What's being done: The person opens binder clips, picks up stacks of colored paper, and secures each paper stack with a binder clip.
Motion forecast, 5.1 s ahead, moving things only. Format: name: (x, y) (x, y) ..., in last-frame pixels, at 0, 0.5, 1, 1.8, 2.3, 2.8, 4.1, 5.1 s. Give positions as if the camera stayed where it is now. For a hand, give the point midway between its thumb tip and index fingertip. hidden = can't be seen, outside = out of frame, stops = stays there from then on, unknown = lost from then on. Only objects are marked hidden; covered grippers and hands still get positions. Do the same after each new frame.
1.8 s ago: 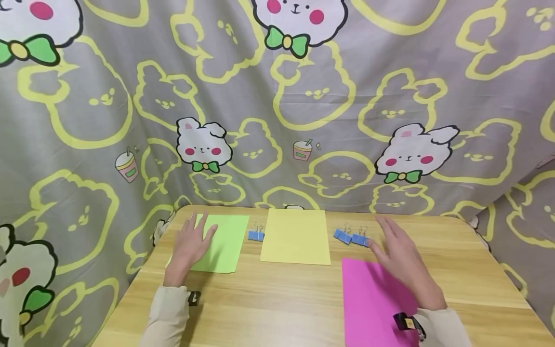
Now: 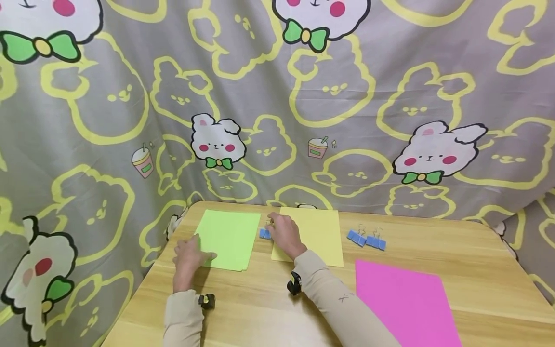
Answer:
green paper stack: (227, 239) (227, 239) (228, 239) (228, 239) (231, 239) (233, 237) (233, 242) (222, 220)
blue binder clip: (265, 233) (264, 232) (276, 217) (374, 219) (405, 225) (417, 227) (416, 232) (415, 233)
left hand: (204, 246) (203, 243) (204, 243) (203, 243) (203, 243) (205, 245) (201, 244) (203, 229)
right hand: (267, 222) (264, 227) (278, 217) (384, 219) (417, 221) (434, 224) (429, 226) (426, 226)

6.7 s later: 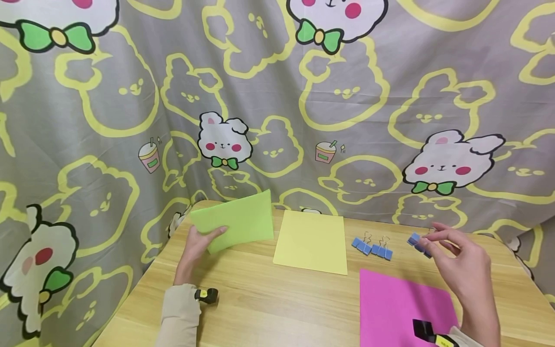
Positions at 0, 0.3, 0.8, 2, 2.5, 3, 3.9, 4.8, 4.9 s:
green paper stack: (234, 221) (235, 220) (234, 220) (236, 213) (243, 217) (251, 220) (274, 226) (283, 231) (284, 232)
blue binder clip: (421, 245) (421, 246) (420, 249) (416, 255) (404, 242) (390, 243) (373, 232) (353, 236) (351, 236)
left hand: (220, 226) (220, 225) (220, 225) (221, 224) (227, 224) (235, 227) (256, 228) (264, 231) (264, 232)
right hand: (427, 239) (425, 241) (418, 243) (422, 253) (415, 244) (403, 248) (389, 236) (370, 239) (367, 240)

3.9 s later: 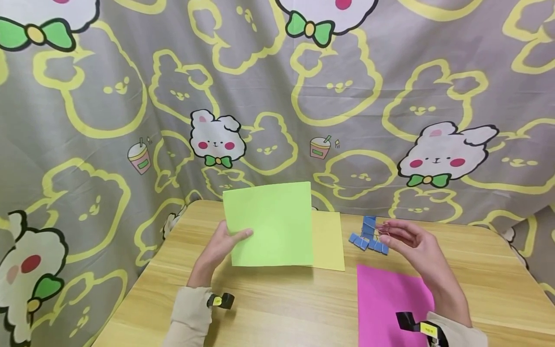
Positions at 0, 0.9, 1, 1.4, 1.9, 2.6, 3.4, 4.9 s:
green paper stack: (270, 225) (278, 230) (280, 231) (284, 233) (287, 234) (290, 237) (292, 238) (301, 243)
blue binder clip: (369, 227) (349, 233) (347, 232) (346, 233) (343, 235) (341, 238) stops
left hand: (251, 227) (259, 230) (260, 231) (263, 231) (266, 233) (269, 235) (273, 236) (282, 242)
right hand: (385, 232) (366, 235) (363, 236) (361, 236) (359, 237) (358, 239) stops

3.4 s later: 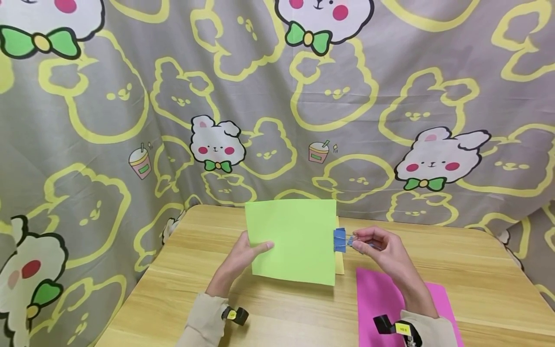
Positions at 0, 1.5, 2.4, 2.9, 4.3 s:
green paper stack: (292, 241) (300, 246) (302, 259) (301, 277) (249, 263)
blue binder clip: (340, 240) (338, 242) (335, 247) (327, 254) (259, 226)
left hand: (273, 239) (282, 245) (271, 242) (268, 259) (229, 237)
right hand: (356, 241) (353, 242) (349, 242) (340, 246) (358, 234)

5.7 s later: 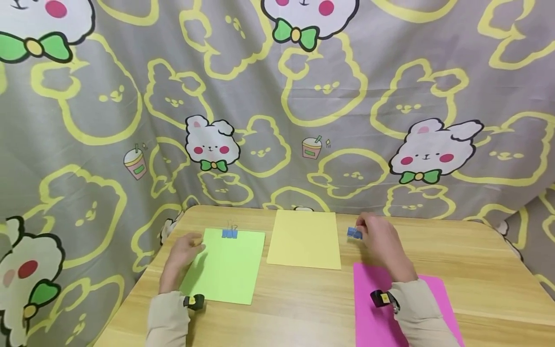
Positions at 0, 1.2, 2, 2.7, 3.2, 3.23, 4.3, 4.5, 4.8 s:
yellow paper stack: (304, 239) (304, 239) (309, 240) (308, 241) (312, 241) (313, 239) (314, 229) (313, 228) (310, 225)
blue binder clip: (355, 232) (415, 253) (422, 250) (421, 253) (417, 255) (417, 255) (408, 257) stops
left hand: (201, 242) (288, 242) (288, 235) (289, 232) (286, 229) (286, 229) (291, 222) (286, 220) (286, 215)
right hand: (360, 229) (420, 248) (425, 245) (424, 249) (420, 248) (420, 249) (410, 251) stops

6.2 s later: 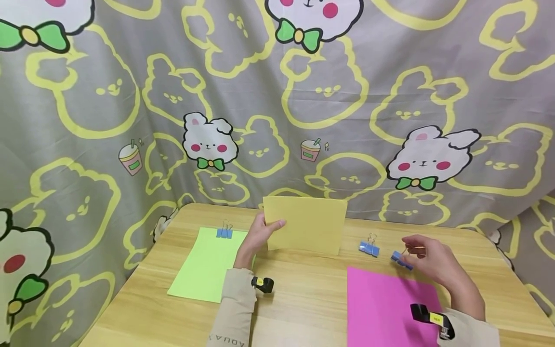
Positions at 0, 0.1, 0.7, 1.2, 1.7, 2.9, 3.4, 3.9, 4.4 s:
yellow paper stack: (305, 225) (305, 224) (304, 221) (302, 222) (305, 225) (315, 230) (317, 231) (320, 230) (323, 231)
blue binder clip: (401, 260) (401, 260) (402, 261) (403, 252) (399, 241) (376, 230) (372, 231) (368, 231) (364, 231)
left hand: (285, 221) (285, 222) (286, 227) (284, 225) (286, 228) (294, 233) (295, 232) (298, 231) (300, 233)
right hand: (405, 252) (406, 252) (407, 258) (411, 251) (411, 243) (392, 233) (389, 232) (386, 233) (383, 232)

